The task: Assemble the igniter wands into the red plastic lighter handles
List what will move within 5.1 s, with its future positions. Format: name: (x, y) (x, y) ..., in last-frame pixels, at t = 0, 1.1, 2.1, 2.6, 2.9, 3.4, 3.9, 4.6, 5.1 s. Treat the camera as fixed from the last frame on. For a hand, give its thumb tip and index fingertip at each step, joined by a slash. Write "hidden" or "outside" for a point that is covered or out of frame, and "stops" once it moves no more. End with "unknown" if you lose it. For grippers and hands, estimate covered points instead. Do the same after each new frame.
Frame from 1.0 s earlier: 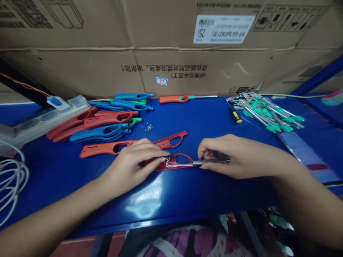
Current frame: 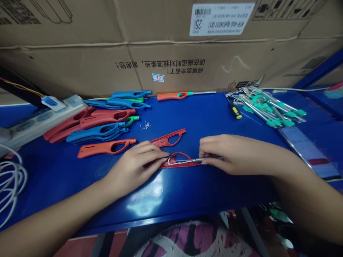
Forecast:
metal igniter wand with green tip and wires: (204, 160) (202, 155) (194, 157) (195, 157) (195, 157) (197, 157) (200, 154) (188, 161) (190, 160)
left hand: (165, 160)/(172, 156) (165, 162)/(173, 157) (168, 158)/(173, 156) (164, 163)/(170, 161) (164, 164)/(168, 161) (165, 170)/(168, 161) (166, 170)/(174, 158) (167, 171)/(175, 161) (163, 173)/(176, 165)
right hand: (205, 161)/(208, 165) (196, 160)/(202, 160) (186, 161)/(185, 161) (187, 161)/(186, 162) (188, 160)/(187, 162) (189, 164)/(189, 162) (184, 158)/(187, 159) (185, 158)/(188, 158) (189, 161)/(190, 164)

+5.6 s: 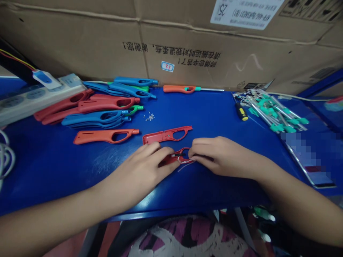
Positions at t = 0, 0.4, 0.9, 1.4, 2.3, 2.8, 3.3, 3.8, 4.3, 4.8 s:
red plastic lighter handle half: (173, 158) (173, 161) (174, 162) (174, 161) (180, 154) (179, 152) (180, 153) (178, 152) (175, 152) (172, 156)
metal igniter wand with green tip and wires: (196, 158) (197, 158) (202, 158) (203, 157) (221, 150) stops
green plastic trigger: hidden hidden hidden hidden hidden hidden hidden (209, 124) (200, 129) (185, 149)
left hand: (165, 168)/(181, 163) (166, 171)/(180, 164) (165, 172)/(181, 164) (164, 173)/(182, 165) (169, 167)/(182, 159) (165, 167)/(181, 159) (164, 165)/(183, 158) (161, 162)/(180, 155) (166, 160)/(178, 151) (169, 161)/(179, 153)
right hand: (194, 158)/(192, 161) (194, 160)/(194, 163) (194, 161)/(197, 160) (196, 161)/(197, 160) (257, 115)/(252, 111) (256, 117)/(253, 121) (252, 114)/(251, 113) (212, 122)/(217, 122) (204, 134)/(206, 135) (194, 150)/(192, 153)

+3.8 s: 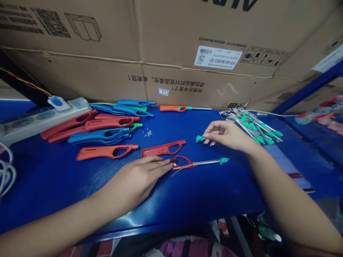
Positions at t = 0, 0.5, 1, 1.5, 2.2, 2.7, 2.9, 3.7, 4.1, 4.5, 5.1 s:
red plastic lighter handle half: (174, 164) (171, 165) (169, 168) (167, 170) (164, 172) (165, 171) (165, 172) (167, 167) stops
metal igniter wand with green tip and wires: (208, 162) (208, 162) (208, 162) (208, 162) (208, 162) (208, 162) (208, 162) (200, 155) (201, 155) (202, 157) hidden
green plastic trigger: (200, 138) (192, 143) (180, 161) (177, 165) stops
left hand: (159, 174)/(176, 167) (163, 172)/(174, 163) (166, 173)/(175, 166) (166, 175)/(175, 169) (164, 177)/(171, 168) (164, 178)/(173, 164) (164, 178)/(174, 163) (173, 171)/(174, 170) (171, 169)/(173, 169) (170, 169)/(174, 165) (171, 175)/(174, 159)
right hand: (202, 137)/(207, 136) (196, 147)/(198, 148) (188, 162)/(187, 165) (192, 164)/(186, 167) (189, 166)/(184, 170) (186, 168)/(184, 171) (189, 169)/(185, 172) (179, 170)/(174, 164) (180, 170)/(173, 162) (181, 168)/(174, 161) (185, 170)/(177, 160)

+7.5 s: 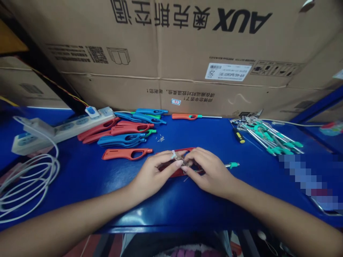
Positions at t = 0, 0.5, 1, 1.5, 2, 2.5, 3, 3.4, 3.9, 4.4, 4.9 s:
red plastic lighter handle half: (177, 172) (180, 171) (180, 171) (183, 167) stops
clear gas cartridge with white valve: (173, 157) (175, 165) (173, 163) (173, 167) stops
left hand: (182, 162)/(188, 161) (182, 169)/(179, 169) (179, 164)/(181, 165) (179, 169)/(183, 164) (180, 170)/(183, 166) (179, 169)/(182, 165) (179, 169)/(182, 166) (180, 169)/(183, 166) (180, 171)/(184, 167) (182, 170)/(185, 167) (182, 171)/(187, 167)
right hand: (184, 167)/(187, 166) (193, 175)/(191, 176) (194, 174)/(192, 176) (189, 161)/(193, 160) (188, 161)/(190, 166) (189, 166)/(189, 170) stops

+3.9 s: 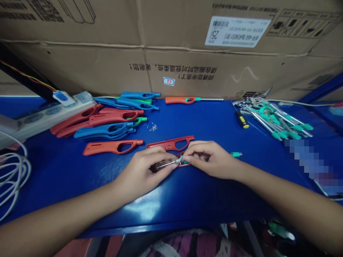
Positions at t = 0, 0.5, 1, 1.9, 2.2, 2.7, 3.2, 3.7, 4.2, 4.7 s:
red plastic lighter handle half: (178, 165) (178, 165) (178, 165) (178, 165) (178, 165) (178, 165) (178, 165) (172, 162) (171, 162) (170, 160)
left hand: (175, 166)/(179, 161) (176, 164)/(180, 160) (177, 166)/(183, 160) (179, 164)/(181, 162) (176, 165)/(180, 158) (177, 163)/(180, 156) (173, 163)/(177, 153) (170, 167)/(170, 161) (167, 164)/(171, 160) (166, 164)/(170, 160)
right hand: (185, 158)/(184, 164) (184, 159)/(186, 165) (182, 160)/(184, 165) (182, 158)/(185, 160) (182, 158)/(186, 160) (183, 158)/(184, 158) (184, 157)/(184, 157) (185, 155)/(185, 156) (185, 154)/(185, 157) (190, 166)/(175, 158)

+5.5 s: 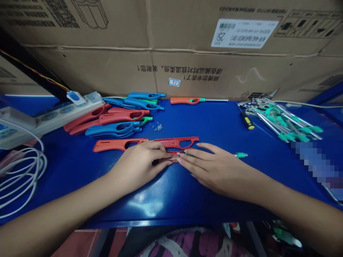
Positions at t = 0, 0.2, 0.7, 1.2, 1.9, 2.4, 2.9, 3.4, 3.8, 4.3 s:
red plastic lighter handle half: (175, 157) (175, 157) (178, 157) (181, 157) (182, 157) (182, 157) (183, 157) (183, 157) (185, 156) (183, 159)
red plastic lighter handle cover half: (174, 143) (174, 143) (174, 143) (174, 143) (174, 143) (174, 143) (174, 143) (174, 143) (178, 142) (182, 138)
left hand: (172, 161)/(174, 159) (172, 161)/(175, 159) (174, 165)/(178, 155) (174, 168)/(188, 162) (174, 169)/(189, 162) (171, 167)/(188, 162) (171, 167)/(188, 162) (170, 167)/(189, 162) (170, 166)/(190, 161) (167, 149)/(175, 135)
right hand: (194, 174)/(178, 162) (195, 177)/(178, 163) (202, 156)/(197, 153) (200, 160)/(199, 160) (200, 159)/(199, 160) (203, 156)/(200, 160) (203, 156)/(198, 158) (205, 156)/(200, 156) (206, 146)/(193, 146) (203, 136)/(204, 136)

